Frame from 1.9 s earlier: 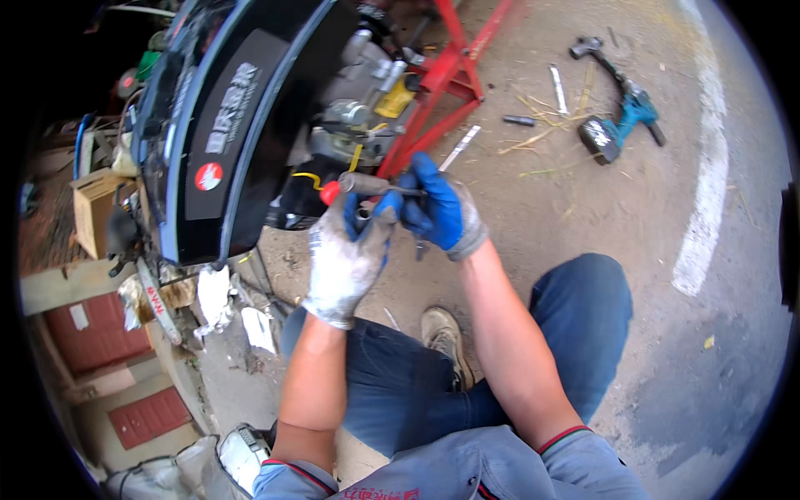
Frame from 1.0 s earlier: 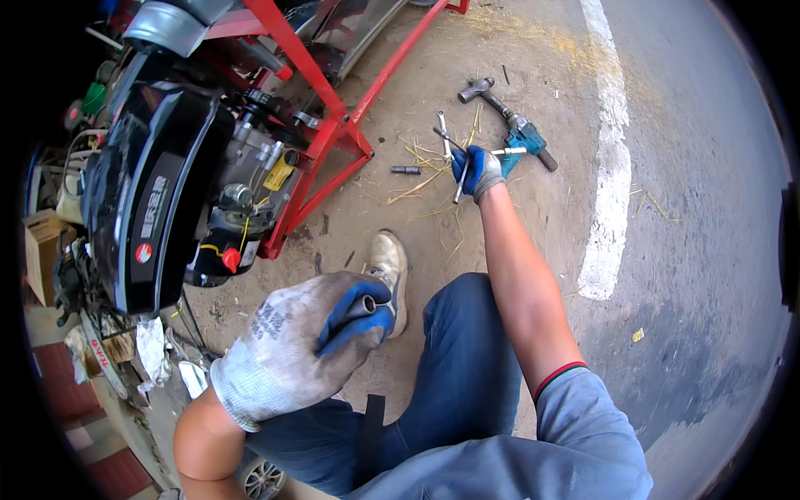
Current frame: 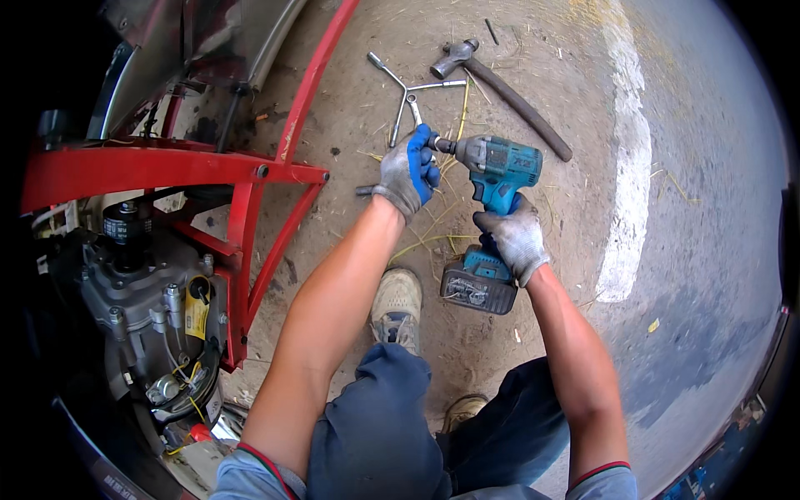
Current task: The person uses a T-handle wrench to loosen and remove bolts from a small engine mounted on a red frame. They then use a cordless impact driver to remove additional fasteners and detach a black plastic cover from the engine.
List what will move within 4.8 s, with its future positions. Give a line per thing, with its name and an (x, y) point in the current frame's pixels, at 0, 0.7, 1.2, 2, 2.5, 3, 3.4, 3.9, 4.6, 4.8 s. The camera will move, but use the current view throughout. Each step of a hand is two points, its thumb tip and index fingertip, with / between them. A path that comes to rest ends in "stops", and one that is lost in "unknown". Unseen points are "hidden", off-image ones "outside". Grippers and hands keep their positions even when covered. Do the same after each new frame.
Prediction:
teal cordless impact driver: (495, 212) (517, 298) (418, 409) (305, 426) (298, 435) (287, 427) (295, 425) (297, 428) (300, 423) (300, 421)
slim silver socket bit: hidden (378, 177) (227, 415) (186, 398) (182, 394) (178, 390) (179, 389) (180, 397) (183, 377) (182, 376)
black impact socket: (442, 146) (431, 151) (422, 155) stops
left hand: (429, 127)/(436, 137) (339, 141)/(377, 137) (141, 393)/(166, 386) (205, 407)/(211, 377) (214, 427)/(214, 401) (204, 424)/(209, 406) (202, 425)/(208, 405) (205, 433)/(208, 407) (254, 454)/(200, 439) (248, 447)/(196, 437)
right hand: (483, 216)/(494, 210) (506, 286)/(503, 261) (401, 379)/(395, 347) (272, 391)/(277, 401) (265, 402)/(273, 415) (255, 411)/(257, 409) (260, 406)/(264, 407) (257, 410)/(267, 410) (262, 401)/(272, 410) (262, 401)/(271, 409)

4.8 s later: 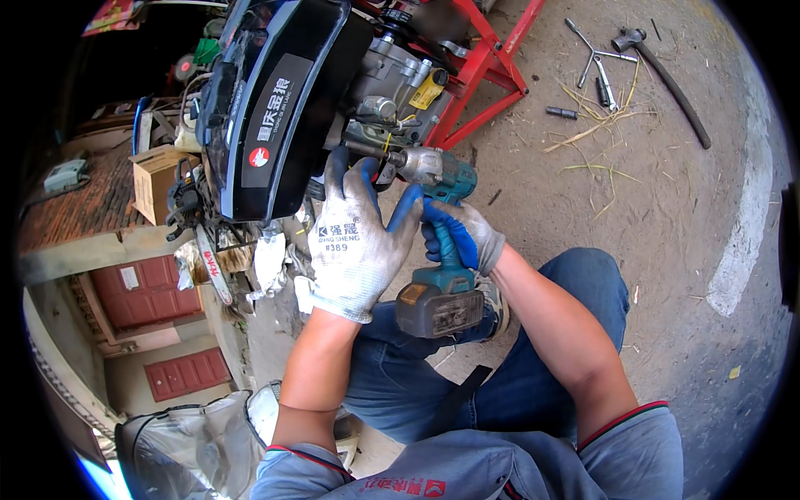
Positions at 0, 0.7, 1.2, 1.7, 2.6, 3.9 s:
teal cordless impact driver: (446, 235) (549, 194) (588, 190) (575, 194) (475, 175) (460, 171)
slim silver socket bit: (366, 150) (443, 153) (464, 141) (460, 121) (406, 81) (408, 79)
left hand: (406, 200)/(367, 164) (416, 157)/(415, 127) (435, 159)/(443, 133) (415, 143)/(429, 125) (418, 86)/(420, 94) (404, 77)/(406, 89)
right hand: (424, 202)/(424, 218) (523, 196)/(523, 173) (558, 186)/(566, 164) (552, 179)/(551, 162) (458, 136)/(459, 156) (446, 137)/(442, 144)

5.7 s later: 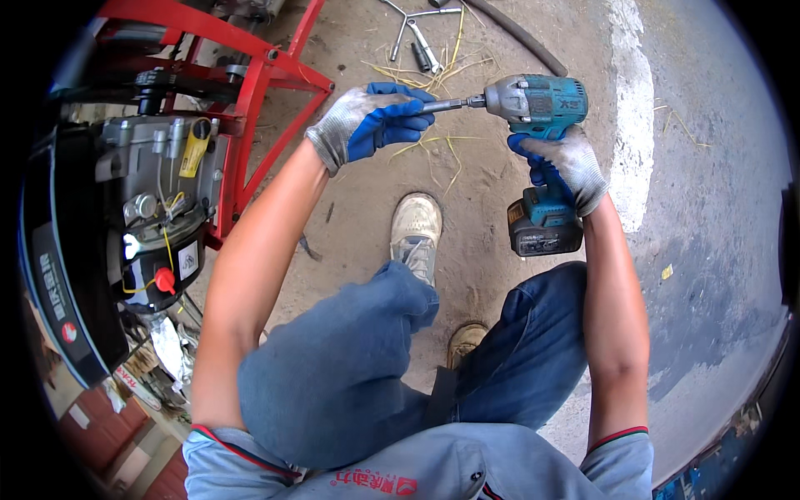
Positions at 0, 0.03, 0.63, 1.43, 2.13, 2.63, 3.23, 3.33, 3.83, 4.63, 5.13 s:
teal cordless impact driver: (542, 156) (540, 152) (487, 90) (422, 137) stops
slim silver socket bit: (440, 106) (439, 103) (424, 52) (426, 51) (428, 51) hidden hidden hidden hidden hidden hidden
black engine cover (fuel tank): (60, 250) (60, 250) (60, 250) (60, 250) (60, 250) (60, 250) (82, 218) (90, 200) (77, 205) (80, 275) (77, 263)
left hand: (410, 98)/(424, 96) (411, 97)/(425, 96) (379, 71)/(376, 67) (414, 237)/(422, 225) (401, 100)/(393, 83) (194, 320)/(203, 307) (66, 307)/(89, 274) (70, 296)/(94, 262) (58, 301)/(72, 245) (53, 314)/(66, 277) (46, 323)/(40, 297)
right hand: (515, 141)/(520, 141) (515, 140)/(520, 141) (464, 76)/(479, 84) (509, 140)/(514, 138) (505, 134)/(502, 134) (278, 122)/(279, 98) unknown

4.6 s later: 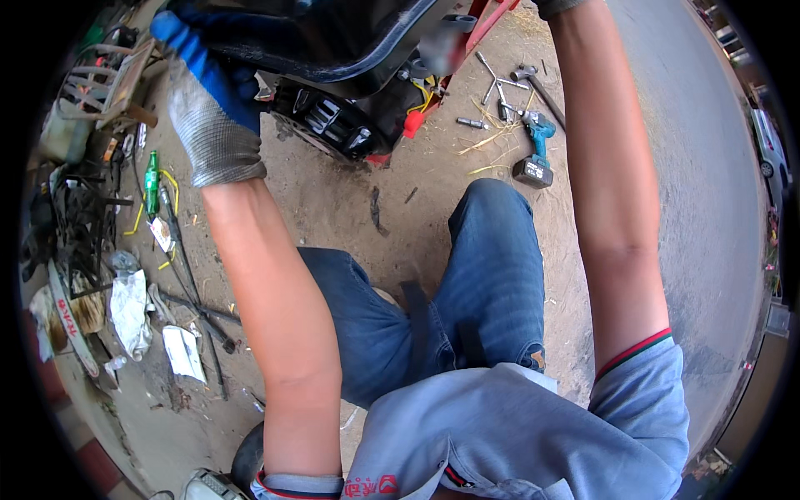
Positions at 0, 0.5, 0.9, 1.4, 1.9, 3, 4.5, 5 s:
black engine cover (fuel tank): (331, 31) (388, 21) outside outside outside outside stops
left hand: (169, 30)/(224, 31) outside outside outside outside (307, 32)/(303, 6) (289, 48)/(298, 28) (289, 52)/(313, 28)
right hand: outside outside outside outside outside (540, 1)/(508, 17) (457, 169)/(473, 125) (351, 66)/(362, 20)

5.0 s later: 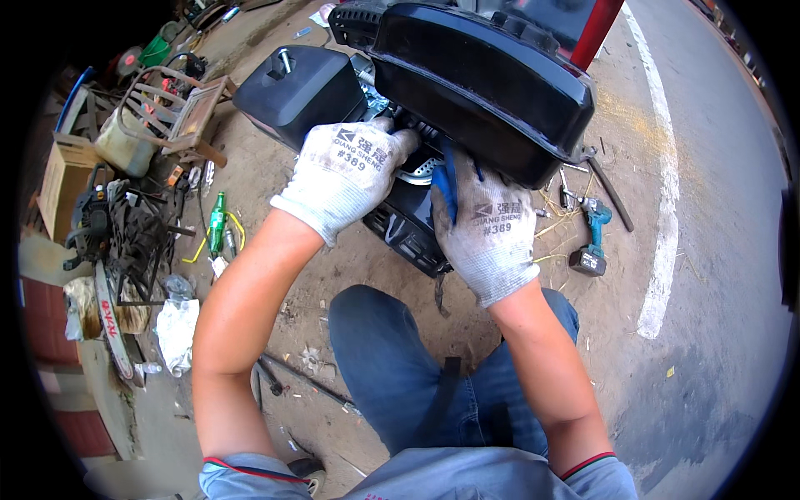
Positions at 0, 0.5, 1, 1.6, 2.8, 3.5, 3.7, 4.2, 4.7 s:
left hand: (380, 163)/(403, 139) (361, 185)/(375, 144) (393, 171)/(414, 137) (327, 189)/(264, 161) (317, 176)/(303, 170) (347, 189)/(332, 174) (382, 195)/(375, 153) (398, 169)/(416, 143) (393, 171)/(418, 143)
right hand: (442, 193)/(454, 145) (439, 177)/(453, 148) (439, 178)/(451, 153) (436, 172)/(449, 151) (430, 170)/(440, 147) (438, 180)/(452, 155) (442, 178)/(454, 155) (460, 206)/(468, 167) (483, 229)/(494, 192)

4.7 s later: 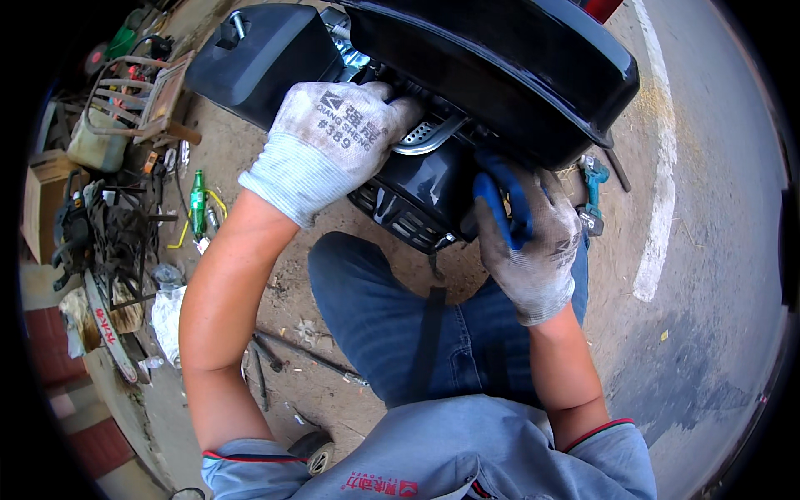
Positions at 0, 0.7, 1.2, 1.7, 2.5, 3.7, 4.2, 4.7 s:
left hand: (379, 137)/(407, 104) (373, 132)/(388, 95) (355, 169)/(364, 121) (371, 129)/(397, 103) (378, 126)/(401, 100) (385, 115)/(410, 95) (379, 123)/(400, 101) (377, 122)/(390, 103)
right hand: (486, 203)/(499, 162) (480, 202)/(491, 160) (479, 204)/(488, 164) (474, 204)/(487, 168) (472, 202)/(484, 165) (474, 197)/(480, 160) (466, 191)/(475, 146) (455, 187)/(465, 146)

